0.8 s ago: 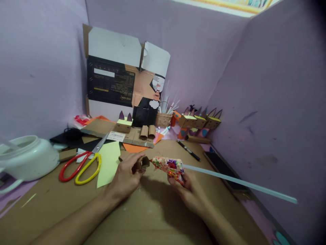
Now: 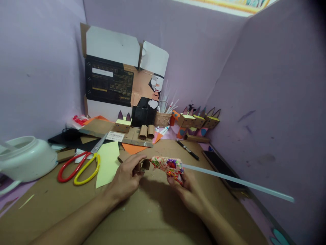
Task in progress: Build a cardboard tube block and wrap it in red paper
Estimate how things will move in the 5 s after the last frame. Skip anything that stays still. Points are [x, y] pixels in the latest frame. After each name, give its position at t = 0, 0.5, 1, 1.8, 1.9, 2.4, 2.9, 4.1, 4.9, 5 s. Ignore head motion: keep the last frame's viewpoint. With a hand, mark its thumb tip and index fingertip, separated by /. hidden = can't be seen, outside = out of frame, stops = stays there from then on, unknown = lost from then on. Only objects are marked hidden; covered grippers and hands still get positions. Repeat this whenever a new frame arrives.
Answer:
floral hot glue gun: [169, 165] [168, 165] [168, 167] [168, 167] [169, 168] [166, 170] stops
right hand: [168, 177]/[165, 175] [168, 178]/[165, 175] [167, 180]/[164, 180] [168, 180]/[166, 183] [167, 181]/[166, 183] [166, 184]/[166, 188] [165, 185]/[162, 186] [165, 183]/[162, 183] [165, 184]/[164, 184] [165, 184]/[164, 184]

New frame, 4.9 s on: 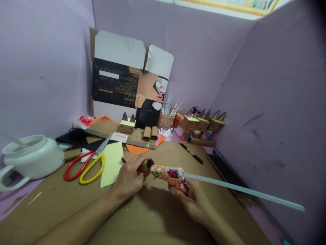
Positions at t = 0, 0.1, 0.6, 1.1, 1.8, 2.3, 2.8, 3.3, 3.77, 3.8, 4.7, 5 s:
floral hot glue gun: [170, 174] [171, 174] [176, 161] [159, 147] [160, 150] stops
short brown cardboard tube: [147, 165] [147, 165] [142, 162] [147, 174] [163, 166] [164, 166] [161, 166] [165, 168] [171, 165] [171, 165] [163, 167] [158, 171]
short brown cardboard tube: [126, 159] [126, 159] [126, 159] [126, 159] [128, 157] [129, 156] [139, 159] [142, 174] [153, 173] [153, 173] [141, 163] [141, 167]
left hand: [145, 171]/[151, 160] [146, 171]/[151, 160] [146, 169]/[146, 157] [149, 183]/[152, 169] [136, 156]/[138, 146] [134, 157]/[134, 151] [139, 156]/[141, 147] [146, 162]/[144, 163] [153, 175]/[152, 164] [153, 176]/[151, 165] [145, 165]/[141, 157] [141, 167]/[139, 153]
right hand: [169, 187]/[168, 187] [170, 187]/[168, 187] [175, 171]/[172, 166] [160, 150]/[163, 155] [168, 165]/[160, 164] [167, 164]/[161, 162] [166, 170]/[162, 160] [174, 168]/[161, 165] [179, 166]/[166, 164] [178, 166]/[166, 164] [169, 168]/[160, 165] [164, 174]/[155, 166]

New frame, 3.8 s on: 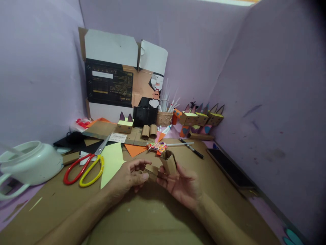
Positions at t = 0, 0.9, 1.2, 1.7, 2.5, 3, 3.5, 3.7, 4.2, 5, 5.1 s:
short brown cardboard tube: [169, 163] [161, 165] [156, 169] [156, 174] [157, 173] [156, 174] [160, 170] [163, 169] [161, 177] stops
short brown cardboard tube: [152, 171] [138, 163] [139, 167] [144, 168] [145, 169] [144, 170] [151, 163] [154, 161] [155, 168] [159, 171] [159, 171]
left hand: [151, 175]/[150, 163] [143, 164]/[139, 156] [139, 167]/[136, 153] [140, 175]/[141, 156] [143, 174]/[141, 159] [144, 174]/[143, 160] [146, 174]/[138, 147] [143, 172]/[139, 150] [150, 173]/[155, 167] [156, 172]/[160, 180] [157, 173]/[160, 180]
right hand: [176, 163]/[164, 162] [167, 166]/[158, 163] [162, 172]/[154, 164] [161, 177]/[151, 163] [160, 178]/[154, 161] [159, 180]/[152, 163] [161, 180]/[159, 164] [159, 181]/[165, 165] [150, 188]/[150, 171] unknown

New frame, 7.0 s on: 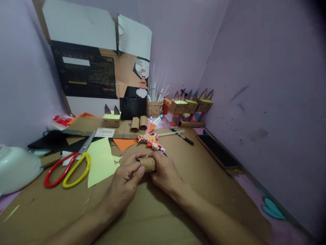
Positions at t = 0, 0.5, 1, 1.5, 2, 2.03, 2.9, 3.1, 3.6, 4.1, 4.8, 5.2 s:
short brown cardboard tube: [152, 164] [152, 163] [147, 171] [146, 172] [151, 164] [151, 164] [146, 163] [147, 163] [149, 161] [133, 162] [140, 166] [138, 165]
short brown cardboard tube: [144, 164] [145, 160] [140, 160] [140, 161] [139, 159] [138, 159] [136, 158] [137, 158] [143, 148] [139, 150] [151, 161] [149, 159]
left hand: [146, 166]/[149, 173] [144, 164]/[147, 163] [138, 158]/[140, 168] [139, 161]/[144, 175] [137, 161]/[138, 157] [136, 160]/[138, 158] [137, 160]/[143, 159] [137, 161]/[143, 159] [137, 158]/[127, 141] [142, 167]/[140, 155] [142, 166]/[147, 157] [141, 164]/[146, 154]
right hand: [154, 169]/[146, 161] [149, 171]/[143, 160] [145, 170]/[138, 167] [142, 170]/[138, 172] [144, 170]/[141, 152] [144, 170]/[142, 152] [145, 166]/[140, 152] [145, 167]/[141, 152] [150, 158]/[145, 152] [150, 158]/[152, 146] [146, 165]/[160, 163] [148, 164]/[156, 162]

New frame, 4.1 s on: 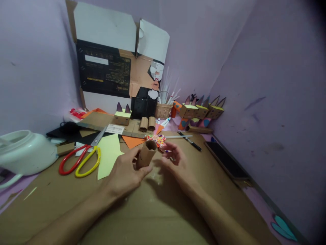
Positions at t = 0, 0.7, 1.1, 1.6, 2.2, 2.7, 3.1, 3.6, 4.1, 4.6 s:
short brown cardboard tube: [143, 160] [149, 164] [148, 164] [150, 164] [149, 164] [147, 160] [147, 161] [151, 161] [149, 164] [150, 165]
short brown cardboard tube: [149, 149] [162, 161] [159, 159] [162, 161] [161, 162] [162, 159] [162, 161] [164, 160] [162, 163] [161, 164]
left hand: [152, 165]/[149, 154] [152, 165]/[156, 157] [152, 163]/[155, 154] [152, 165]/[155, 153] [152, 164]/[155, 153] [153, 165]/[152, 149] [152, 165]/[151, 151] [150, 160]/[149, 149] [148, 155]/[151, 158] [150, 161]/[153, 160]
right hand: [161, 159]/[162, 147] [157, 165]/[169, 164] [158, 164]/[166, 162] [159, 165]/[173, 171] [158, 166]/[172, 168] [160, 161]/[169, 157] [157, 166]/[171, 165] [159, 162]/[169, 162] [157, 163]/[164, 160] [157, 166]/[168, 167]

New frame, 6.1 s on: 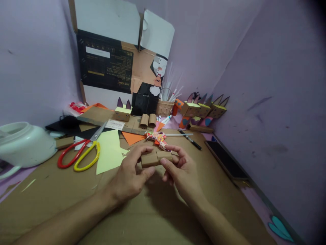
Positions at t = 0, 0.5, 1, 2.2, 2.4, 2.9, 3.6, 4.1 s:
short brown cardboard tube: [149, 160] [147, 162] [147, 163] [144, 164] [145, 165] [146, 165] [140, 164] [145, 164]
short brown cardboard tube: [164, 157] [159, 161] [159, 163] [158, 163] [158, 163] [159, 164] [153, 161] [159, 160]
left hand: [152, 164]/[152, 149] [145, 150]/[149, 154] [148, 152]/[149, 158] [143, 148]/[149, 156] [144, 149]/[149, 159] [145, 152]/[153, 157] [143, 149]/[149, 159] [158, 172]/[158, 163]
right hand: [160, 157]/[165, 148] [155, 163]/[160, 158] [154, 165]/[155, 157] [156, 165]/[154, 156] [156, 164]/[154, 155] [157, 165]/[159, 158] [153, 170]/[156, 146] [156, 165]/[159, 148]

